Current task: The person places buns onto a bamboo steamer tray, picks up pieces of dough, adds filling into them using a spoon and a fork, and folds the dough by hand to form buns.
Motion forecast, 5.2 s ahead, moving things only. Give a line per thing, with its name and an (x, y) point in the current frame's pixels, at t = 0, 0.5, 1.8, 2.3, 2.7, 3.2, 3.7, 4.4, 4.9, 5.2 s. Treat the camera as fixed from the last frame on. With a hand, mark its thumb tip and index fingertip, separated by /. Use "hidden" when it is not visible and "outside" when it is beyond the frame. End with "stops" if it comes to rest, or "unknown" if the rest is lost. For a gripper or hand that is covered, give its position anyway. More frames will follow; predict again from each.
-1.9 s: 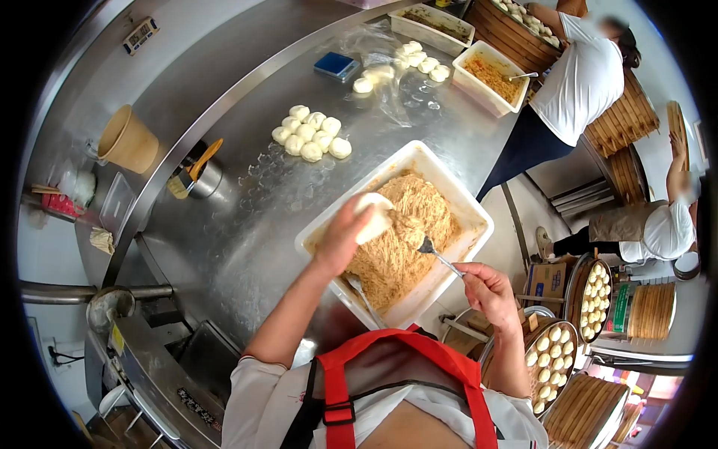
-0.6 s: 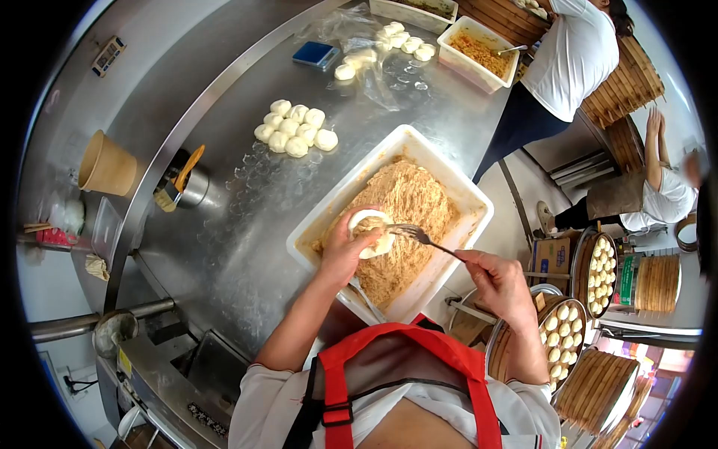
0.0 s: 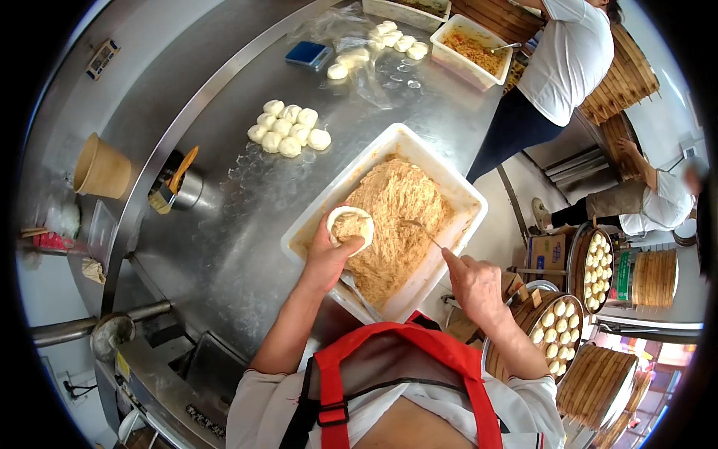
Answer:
white dough bun with filling: (350, 229) (360, 232) (377, 227) (385, 236) (386, 238) (390, 239) (390, 243) (392, 244) (393, 239) (391, 231)
left hand: (361, 240)/(349, 204) (371, 240)/(360, 207) (382, 227)/(373, 196) (396, 238)/(374, 207) (398, 243)/(380, 211) (396, 234)/(390, 211) (394, 248)/(398, 220) (400, 243)/(403, 218) (392, 245)/(405, 217) (379, 225)/(395, 206)
right hand: (461, 271)/(451, 252) (456, 272)/(445, 260) (415, 270)/(419, 251) (412, 260)/(420, 256) (410, 246)/(412, 240) (412, 245)/(414, 233) (413, 243)/(412, 233) (415, 245)/(418, 237) (412, 244)/(414, 234) (415, 240)/(417, 230)

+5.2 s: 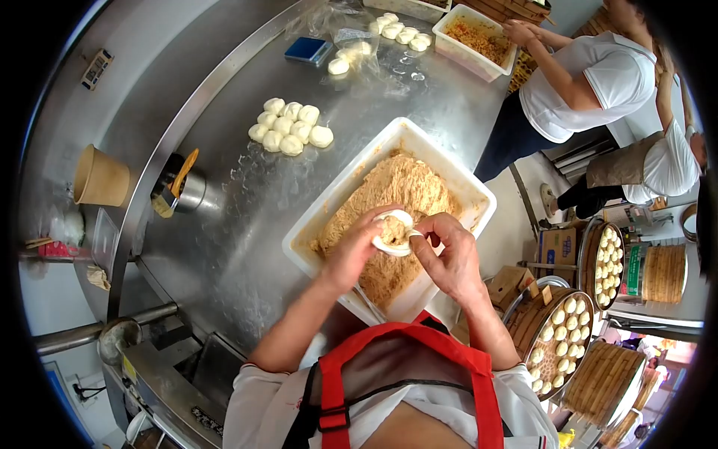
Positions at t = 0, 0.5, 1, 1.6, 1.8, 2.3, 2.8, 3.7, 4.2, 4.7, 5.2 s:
white dough bun with filling: (394, 232) (395, 239) (392, 240) (393, 242) (393, 243) (390, 239) (389, 242) (375, 247) (377, 249) (377, 253) (374, 256)
left hand: (380, 226)/(398, 205) (391, 240)/(404, 215) (387, 242)/(404, 219) (395, 239)/(405, 220) (389, 244)/(405, 222) (387, 239)/(401, 220) (383, 245)/(400, 222) (347, 203)/(392, 236) (359, 202)/(390, 235) (364, 209)/(391, 239) (364, 212)/(389, 246)
right hand: (418, 242)/(421, 231) (416, 246)/(420, 233) (413, 243)/(416, 231) (410, 243)/(412, 233) (411, 246)/(413, 232) (407, 243)/(409, 231) (404, 244)/(405, 232) (396, 251)/(395, 240) (398, 253)/(396, 243) (400, 256)/(399, 245) (397, 259)/(392, 248)

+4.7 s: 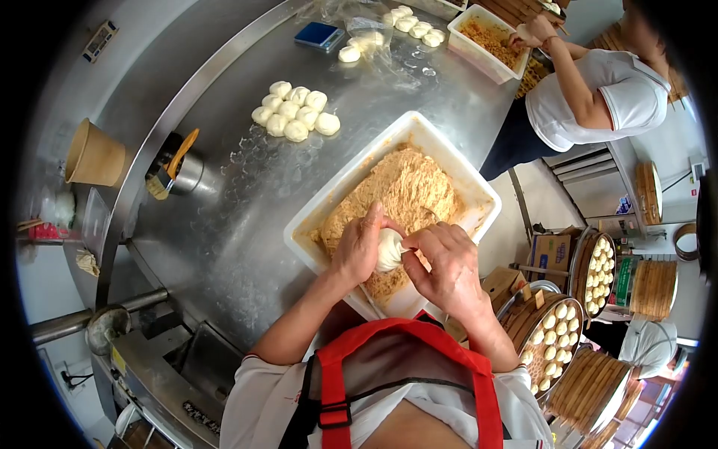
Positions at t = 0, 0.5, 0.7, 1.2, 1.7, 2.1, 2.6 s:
white dough bun with filling: (387, 249) (383, 252) (383, 251) (384, 263) (383, 268) (383, 270) (382, 259)
left hand: (376, 203)/(400, 235) (377, 206)/(397, 242) (366, 200)/(403, 233) (385, 215)/(400, 251) (393, 218)/(400, 258) (389, 220)/(404, 259) (355, 211)/(409, 233)
right hand: (412, 254)/(413, 243) (407, 257)/(405, 246) (407, 260)/(406, 250) (405, 269)/(401, 260) (402, 282)/(393, 275) (402, 285)/(392, 281) (410, 278)/(410, 231)

